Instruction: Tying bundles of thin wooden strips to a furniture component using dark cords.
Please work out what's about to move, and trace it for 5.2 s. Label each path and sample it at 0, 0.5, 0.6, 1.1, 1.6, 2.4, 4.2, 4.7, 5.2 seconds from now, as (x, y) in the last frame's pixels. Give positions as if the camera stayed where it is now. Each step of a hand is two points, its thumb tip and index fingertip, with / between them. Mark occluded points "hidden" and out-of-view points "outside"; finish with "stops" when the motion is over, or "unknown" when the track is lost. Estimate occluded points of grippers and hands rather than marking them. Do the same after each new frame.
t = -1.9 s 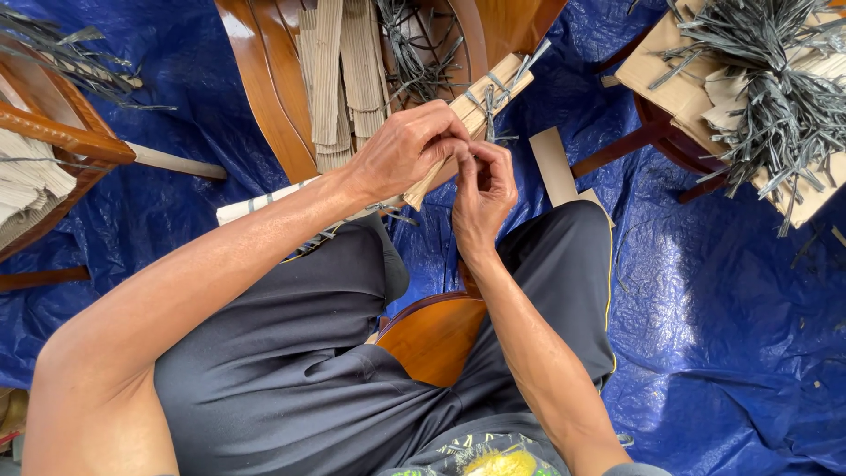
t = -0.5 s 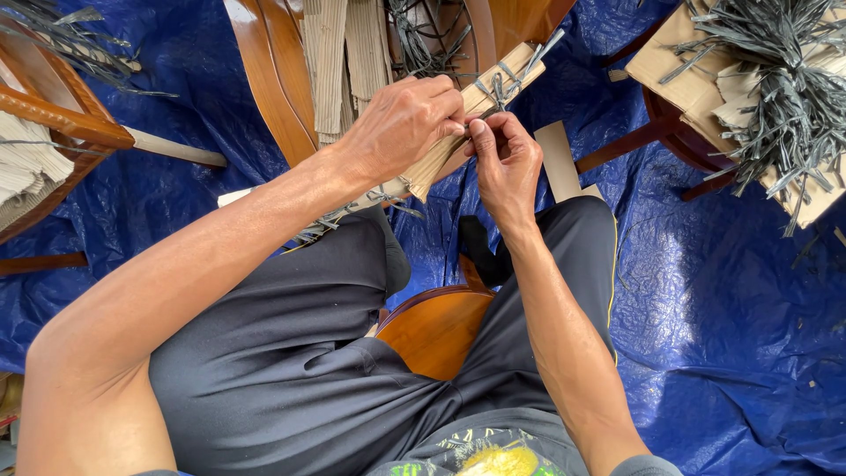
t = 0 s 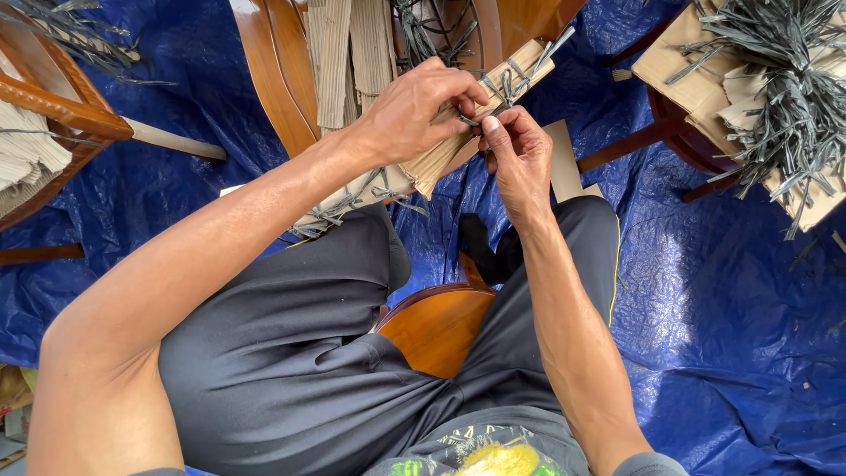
small bundle of dark cords: (426, 32) (426, 32) (426, 32) (426, 32) (426, 32) (426, 32) hidden (394, 35) (370, 4)
dark grey cord: (475, 122) (473, 131) (479, 129) (486, 126) (482, 134) (484, 140) (477, 147) stops
left hand: (465, 126)/(479, 101) (477, 133)/(480, 100) (472, 123)/(479, 97) stops
right hand: (488, 118)/(484, 130) (481, 129)/(491, 132) (479, 128)/(490, 133) (481, 123)/(491, 122) (483, 123)/(495, 124) (481, 145)/(488, 146) (459, 231)/(464, 233) (405, 64)/(423, 9) (401, 34)/(422, 31)

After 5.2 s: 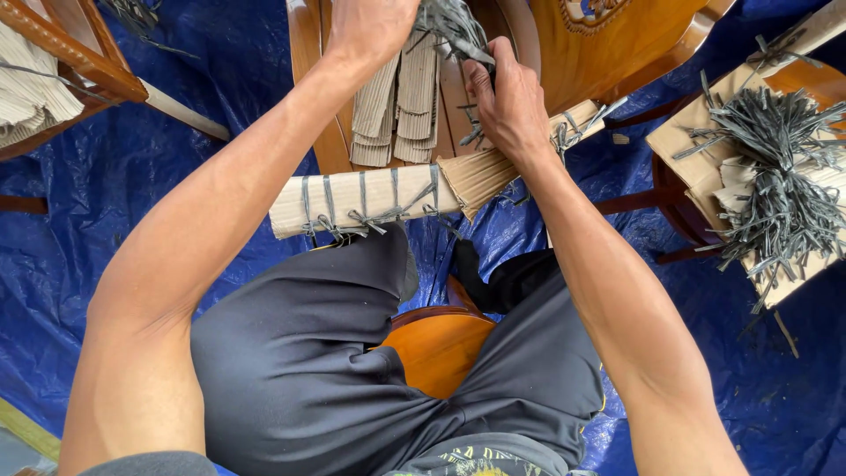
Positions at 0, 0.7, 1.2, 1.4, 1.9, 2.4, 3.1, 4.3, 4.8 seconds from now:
small bundle of dark cords: (449, 26) (489, 49) (477, 52) (473, 58) (469, 60) (465, 64) (471, 70) (470, 70) (475, 64)
right hand: (468, 60)/(485, 61) (518, 32)/(487, 41) (517, 34)/(483, 46) (506, 36)/(480, 44) (480, 54)/(478, 48) (482, 52)/(475, 52) (485, 45)/(485, 58) (493, 43)/(502, 55) (478, 51)/(485, 35)

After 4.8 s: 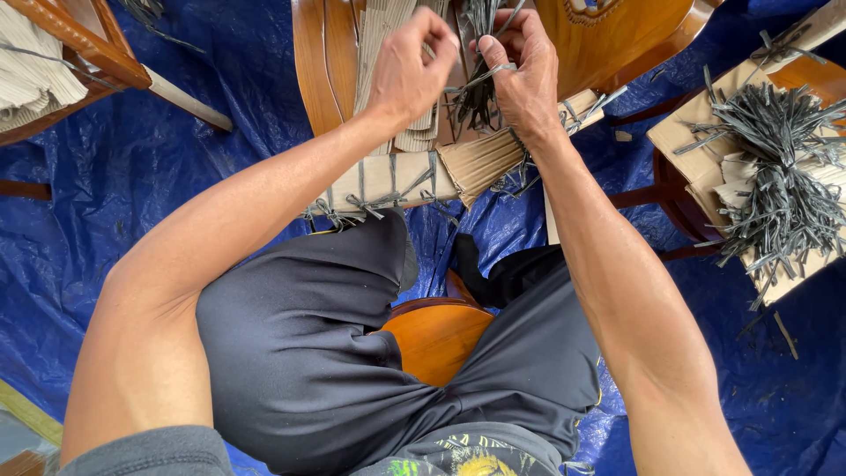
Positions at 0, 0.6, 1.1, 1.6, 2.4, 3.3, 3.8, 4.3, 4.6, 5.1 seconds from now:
small bundle of dark cords: (480, 50) (473, 45) (473, 47) (464, 60) stops
carved wooden armchair: (457, 59) (457, 59) (457, 59) (457, 59) (457, 59) (472, 41) (463, 3) (464, 4) (459, 8) outside
dark grey cord: hidden hidden hidden outside (482, 112) (664, 118) (627, 85) outside (634, 4) (471, 148)
left hand: (458, 42)/(448, 46) outside/(448, 11) unknown
right hand: (484, 38)/(491, 21) (478, 39)/(480, 26) (474, 49)/(482, 34) (487, 60)/(509, 34) (510, 171)/(476, 177) (752, 54)/(740, 35) (616, 71)/(639, 11) (644, 5)/outside (566, 49)/(576, 16) (485, 146)/(483, 146)

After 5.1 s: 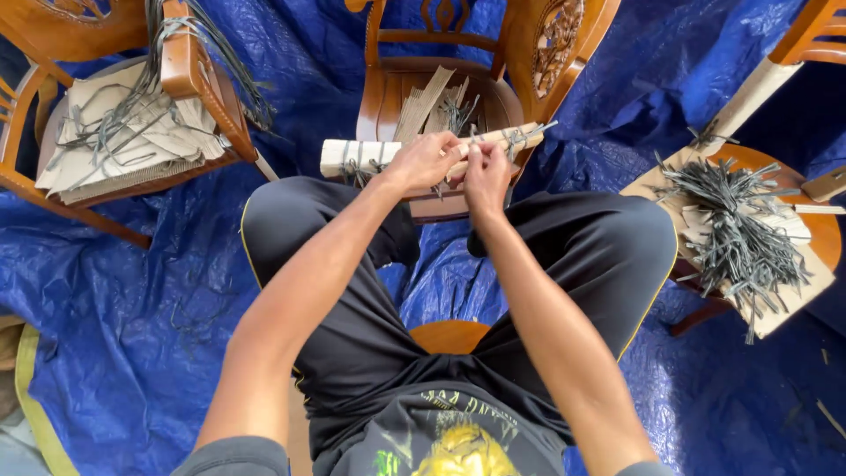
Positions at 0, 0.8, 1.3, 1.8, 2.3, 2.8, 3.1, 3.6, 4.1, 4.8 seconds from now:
dark grey cord: (465, 148) (479, 198) (483, 159) (492, 132) (483, 139) (477, 141) (478, 140) (474, 147) (469, 153) (476, 148)
left hand: (464, 151)/(457, 150) (476, 177)/(472, 144) (487, 138)/(464, 142) (479, 130)/(481, 127) (476, 133)/(470, 132) (478, 142)/(475, 140) (475, 139)/(474, 138) (467, 136)/(467, 134) (469, 143)/(466, 143) (467, 148)/(462, 146)
right hand: (474, 146)/(474, 150) (487, 200)/(481, 205) (479, 169)/(475, 177) (480, 174)/(478, 179) (489, 150)/(494, 150) (480, 126)/(485, 131) (481, 144)/(473, 140) (481, 152)/(479, 147) (474, 161)/(475, 153) (482, 144)/(485, 152)

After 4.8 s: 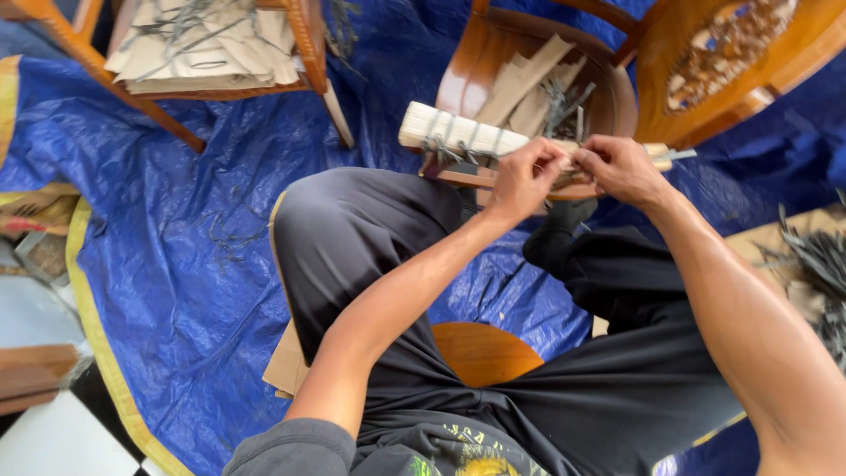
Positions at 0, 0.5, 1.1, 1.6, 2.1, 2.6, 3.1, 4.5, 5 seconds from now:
dark grey cord: (571, 159) (583, 166) (579, 173) (580, 174) (583, 174) (587, 168) stops
left hand: (562, 157)/(558, 154) (574, 180)/(585, 155) (564, 172)/(570, 171) (563, 178)/(567, 173) (565, 179)/(562, 175) (555, 205)/(565, 192) (555, 203)/(565, 194) (572, 141)/(568, 144) (571, 174)/(585, 145)
right hand: (577, 155)/(576, 165) (579, 176)/(582, 173) (584, 176)/(583, 170) (579, 180)/(588, 174) (582, 177)/(584, 172) (587, 157)/(594, 157) (573, 170)/(578, 163) (578, 170)/(580, 170) (585, 177)/(584, 171)

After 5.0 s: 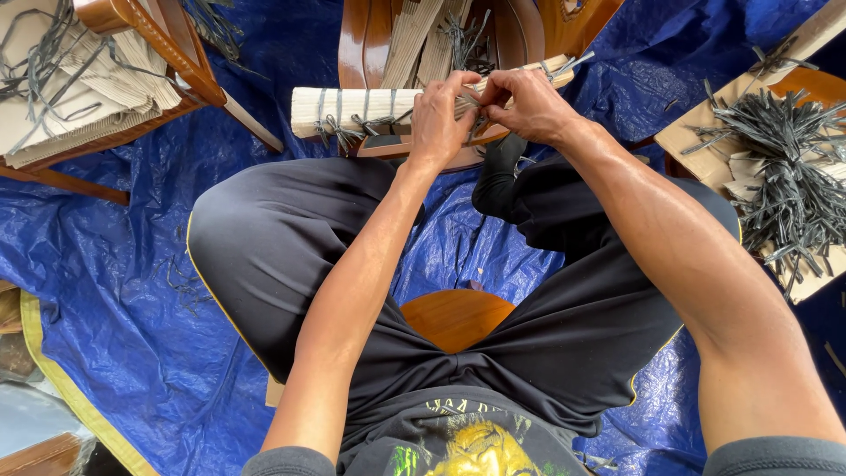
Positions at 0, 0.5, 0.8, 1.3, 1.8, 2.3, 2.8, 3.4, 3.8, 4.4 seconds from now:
small bundle of dark cords: (464, 45) (464, 45) (464, 45) (464, 45) (464, 45) (464, 45) (464, 45) (464, 45) (474, 37) outside
dark grey cord: (476, 100) (473, 107) (475, 105) (475, 106) (478, 110) (474, 108) (460, 68) stops
left hand: (475, 112)/(476, 77) (480, 113)/(471, 90) (478, 108)/(467, 92) (472, 102)/(480, 90) (466, 105)/(465, 102) (463, 103)/(465, 98) (362, 12)/(360, 10) (369, 101)/(373, 81) (375, 99)/(377, 80) (422, 66)/(421, 47)
right hand: (488, 111)/(486, 105) (486, 110)/(488, 102) (484, 106)/(488, 97) (484, 107)/(491, 93) (489, 111)/(498, 107) (482, 117)/(497, 111) (517, 24)/(526, 25) (460, 77)/(467, 81) (471, 48)/(489, 49) (495, 28)/(518, 3)

